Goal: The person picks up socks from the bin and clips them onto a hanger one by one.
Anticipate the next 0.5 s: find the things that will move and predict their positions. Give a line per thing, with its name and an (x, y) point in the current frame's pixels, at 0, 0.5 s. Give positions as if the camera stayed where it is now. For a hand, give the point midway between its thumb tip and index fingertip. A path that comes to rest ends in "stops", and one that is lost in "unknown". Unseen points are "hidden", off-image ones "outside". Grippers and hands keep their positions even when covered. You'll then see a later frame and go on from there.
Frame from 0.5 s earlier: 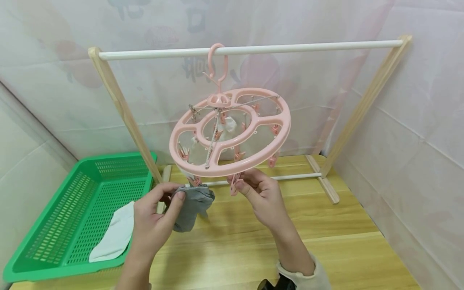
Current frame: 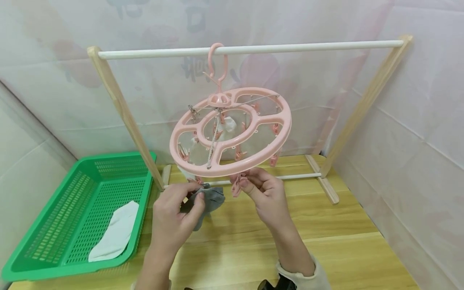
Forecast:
gray sock: (206, 205) (221, 212)
left hand: (207, 194) (222, 201)

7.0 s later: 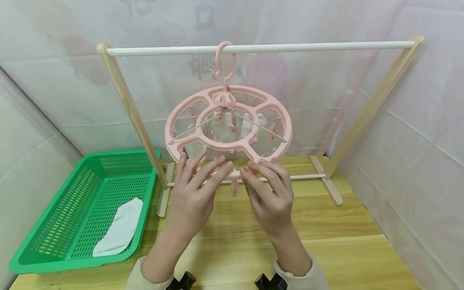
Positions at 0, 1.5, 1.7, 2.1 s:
right hand: (250, 174) (236, 185) stops

